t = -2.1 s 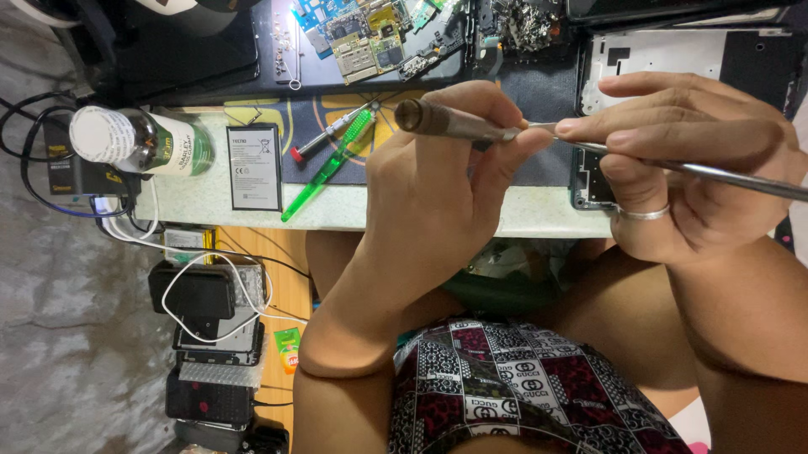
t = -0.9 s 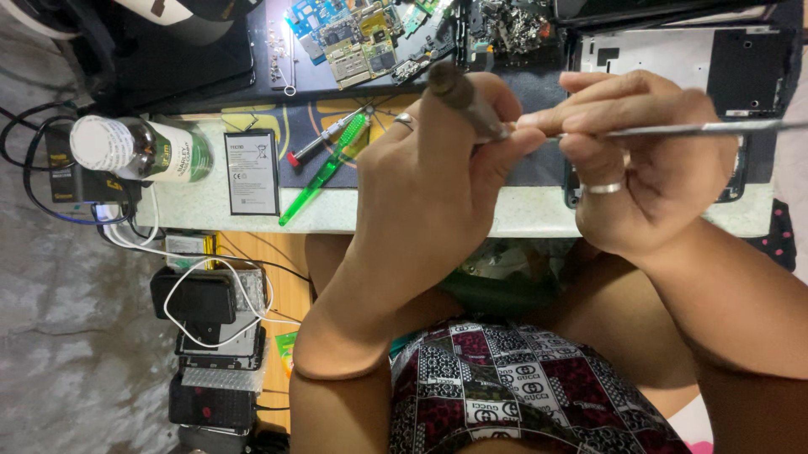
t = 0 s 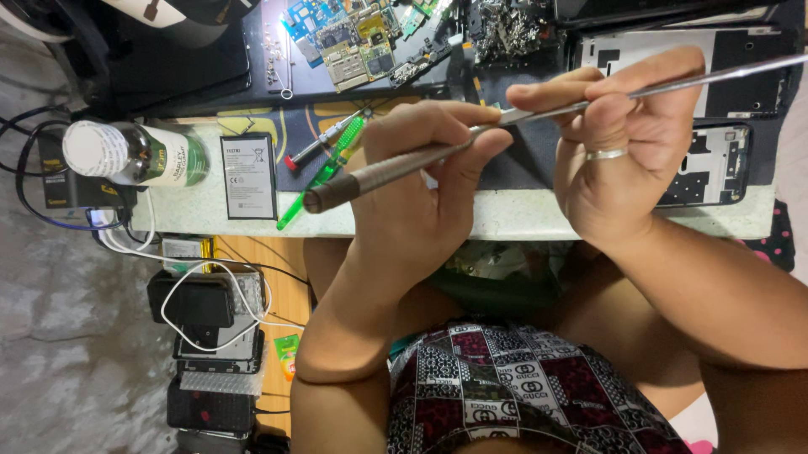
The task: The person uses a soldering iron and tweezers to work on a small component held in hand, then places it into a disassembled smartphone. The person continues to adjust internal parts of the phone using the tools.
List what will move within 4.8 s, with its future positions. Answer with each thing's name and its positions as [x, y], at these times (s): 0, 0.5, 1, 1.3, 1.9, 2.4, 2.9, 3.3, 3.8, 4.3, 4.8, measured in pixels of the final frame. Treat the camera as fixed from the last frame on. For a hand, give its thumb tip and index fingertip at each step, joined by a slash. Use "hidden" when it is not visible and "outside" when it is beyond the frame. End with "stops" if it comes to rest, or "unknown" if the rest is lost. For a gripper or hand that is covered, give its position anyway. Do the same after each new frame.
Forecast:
ribbed metal tool with brown end: [395, 168] [384, 131] [377, 173] [388, 184] [395, 178] [434, 183] [432, 178] [373, 145] [349, 126] [360, 197] [381, 202]
long thin metal tweezers: [663, 87] [653, 75] [651, 71] [652, 70] [664, 73] [667, 71] [675, 103] [674, 107] [664, 105] [659, 107] [659, 110]
small flat silver component: [511, 116] [502, 111] [499, 108] [500, 107] [502, 111] [506, 111] [507, 116] [504, 117] [497, 117] stops
left hand: [503, 131]/[452, 128] [486, 118]/[444, 108] [485, 133]/[445, 150] [495, 139]/[441, 130] [498, 128]/[450, 125] [515, 133]/[477, 129] [515, 135]/[478, 131] [482, 125]/[439, 124] [440, 112]/[394, 106] [471, 150]/[408, 153] [483, 155]/[432, 165]
right hand: [618, 111]/[608, 93] [600, 108]/[609, 80] [606, 106]/[622, 70] [603, 109]/[619, 72] [598, 108]/[614, 76] [597, 101]/[615, 82] [576, 113]/[595, 101] [573, 115]/[597, 101] [570, 120]/[592, 98] stops

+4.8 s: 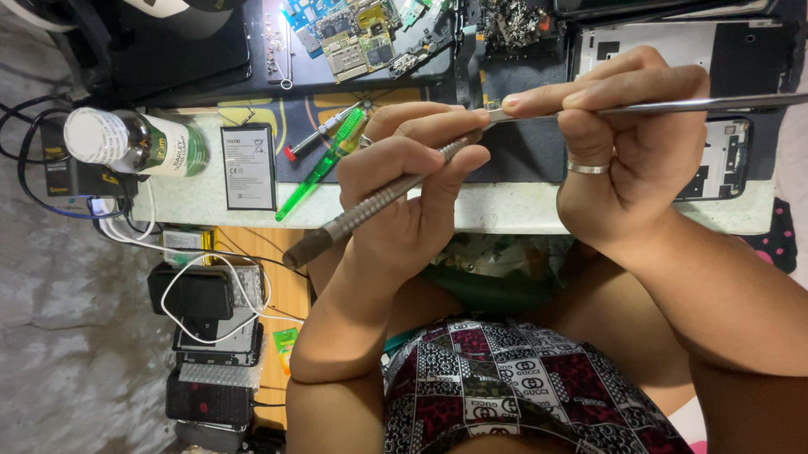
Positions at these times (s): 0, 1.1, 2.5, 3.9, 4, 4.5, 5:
ribbed metal tool with brown end: [383, 198] [479, 170] [362, 120] [445, 202] [456, 199] [532, 175] [519, 177]
left hand: [485, 151]/[434, 161] [511, 137]/[492, 124] [457, 118]/[414, 113] [505, 140]/[477, 142] [510, 142]/[483, 134] [503, 142]/[509, 126] [499, 140]/[506, 127]
right hand: [570, 118]/[599, 98] [572, 111]/[590, 102] [568, 109]/[598, 91] [555, 111]/[585, 93] [555, 116]/[584, 102] [557, 116]/[570, 101] [570, 102]/[564, 103]

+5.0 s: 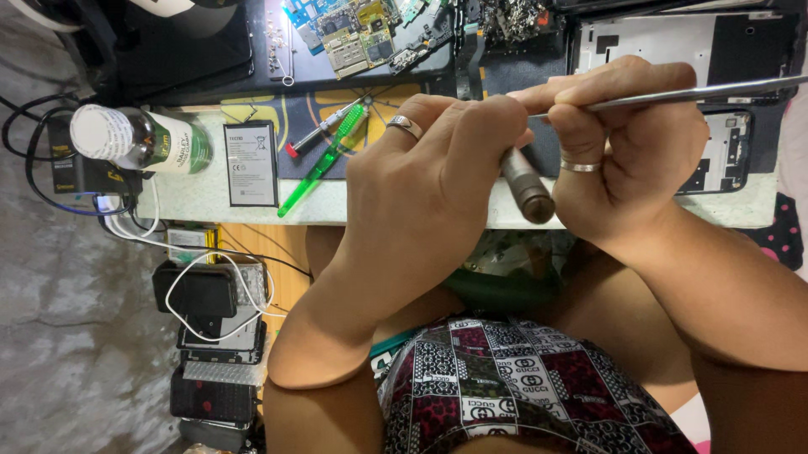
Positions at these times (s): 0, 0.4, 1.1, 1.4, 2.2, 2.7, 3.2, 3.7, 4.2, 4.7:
ribbed metal tool with brown end: [520, 174] [508, 150] [425, 112] [422, 119] [427, 168] [346, 126] [369, 180] [379, 190] [395, 195] [466, 192]
long thin metal tweezers: [665, 96] [661, 82] [654, 93] [649, 89] [650, 135] [641, 122] [647, 91] [643, 90] [646, 98] [653, 106]
small flat silver component: hidden hidden [499, 102] [498, 102] [477, 108] [474, 109] [475, 109] [475, 111] stops
left hand: [501, 137]/[508, 123] [495, 123]/[504, 117] [500, 108]/[461, 100] [503, 107]/[463, 108] [496, 124]/[471, 119] [444, 110]/[427, 113] [464, 141]/[423, 131] [475, 145]/[425, 136] [486, 143]/[438, 131] [502, 128]/[484, 132]
right hand: [571, 98]/[566, 99] [567, 94]/[582, 87] [586, 105]/[601, 89] [587, 109]/[605, 85] [535, 114]/[559, 100] [532, 122]/[559, 96] [543, 99]/[560, 90] [548, 90]/[563, 87] [540, 98]/[558, 91] [541, 97]/[558, 92]

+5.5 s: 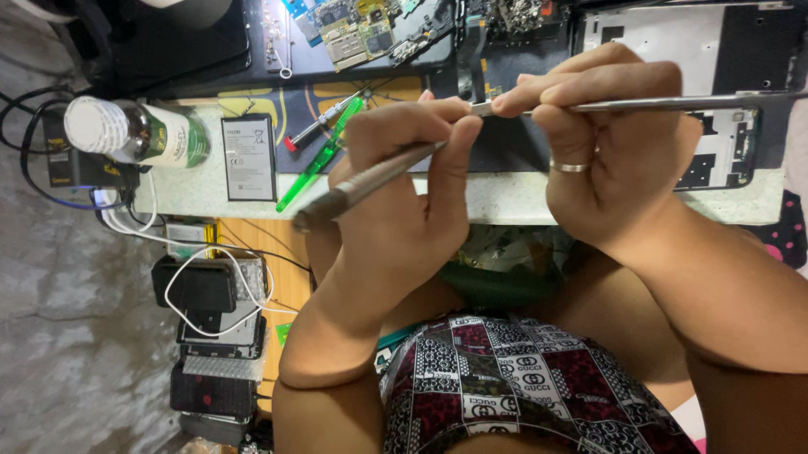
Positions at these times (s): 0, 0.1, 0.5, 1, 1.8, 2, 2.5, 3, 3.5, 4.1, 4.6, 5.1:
ribbed metal tool with brown end: [379, 174] [388, 181] [449, 188] [377, 147] [384, 160] [383, 161] [371, 136] [386, 118] [381, 118] [396, 122] [403, 126] [343, 141]
long thin metal tweezers: [656, 105] [658, 103] [660, 103] [663, 89] [677, 94] [676, 82] [676, 90] [671, 85] [664, 73] [659, 94] [648, 147] [647, 108]
small flat silver component: [481, 108] [482, 107] [477, 106] [478, 108] [485, 100] [485, 99] [493, 100] [491, 102] [493, 100] [497, 99] [492, 107] [484, 102]
left hand: [473, 127]/[436, 129] [478, 126]/[444, 127] [493, 116]/[474, 124] [473, 111]/[440, 111] [477, 116]/[436, 123] [477, 116]/[436, 123] [471, 109]/[436, 112] [478, 102]/[443, 108] [476, 101]/[436, 108] [482, 107]/[449, 117] [487, 113]/[451, 123] [445, 118]/[409, 123]
right hand: [539, 103]/[563, 89] [539, 102]/[566, 87] [531, 96]/[556, 86] [551, 85]/[565, 85] [582, 114]/[605, 78] [588, 107]/[601, 78] [602, 119]/[635, 62] [581, 108]/[610, 79] [582, 107]/[612, 69] [563, 96]/[581, 82] [519, 125]/[544, 112] [521, 99]/[554, 89]

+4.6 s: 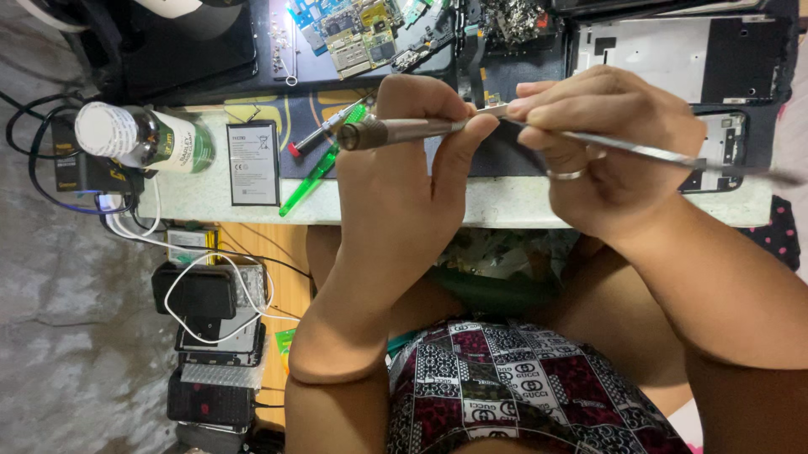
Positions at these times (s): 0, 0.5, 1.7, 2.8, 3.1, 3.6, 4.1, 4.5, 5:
ribbed metal tool with brown end: [408, 129] [349, 143] [350, 189] [355, 179] [370, 181] [530, 156] [528, 135] [442, 123] [368, 132]
long thin metal tweezers: [644, 150] [643, 113] [634, 111] [644, 116] [648, 116] [654, 124] [665, 113] [660, 96] [651, 80]
small flat silver component: [494, 111] [485, 107] [478, 106] [481, 109] [483, 108] [487, 109] [492, 109] stops
left hand: [488, 117]/[454, 127] [448, 122]/[413, 127] [447, 138]/[400, 146] [454, 138]/[407, 137] [466, 134]/[429, 133] [471, 144]/[493, 121] [473, 132]/[494, 102] [493, 116]/[474, 120] [468, 115]/[434, 125]
right hand: [520, 129]/[544, 116] [521, 104]/[553, 94] [522, 109]/[558, 94] [520, 110]/[549, 99] [519, 111]/[546, 98] [530, 117]/[549, 104] [544, 127]/[554, 105] [529, 110]/[561, 103] [546, 92]/[594, 107]

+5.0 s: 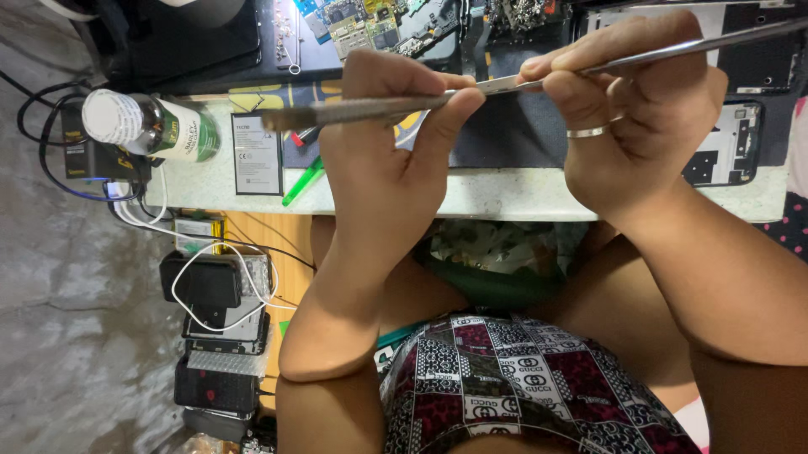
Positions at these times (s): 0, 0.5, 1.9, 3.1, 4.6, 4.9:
ribbed metal tool with brown end: [370, 110] [431, 129] [342, 164] [378, 186] [406, 177] [402, 176]
long thin metal tweezers: [656, 54] [650, 84] [639, 84] [647, 71] [659, 91] [657, 82]
small flat silver component: [499, 84] [492, 98] [480, 91] [488, 92] stops
left hand: [470, 92]/[435, 104] [486, 124]/[471, 130] [442, 125]/[392, 125] [469, 124]/[427, 121] [482, 115]/[450, 120] [484, 119]/[446, 119]
right hand: [549, 68]/[598, 84] [527, 93]/[555, 86] [525, 90]/[561, 77] [526, 83]/[557, 78] [546, 89]/[573, 77] [554, 79]/[585, 72]

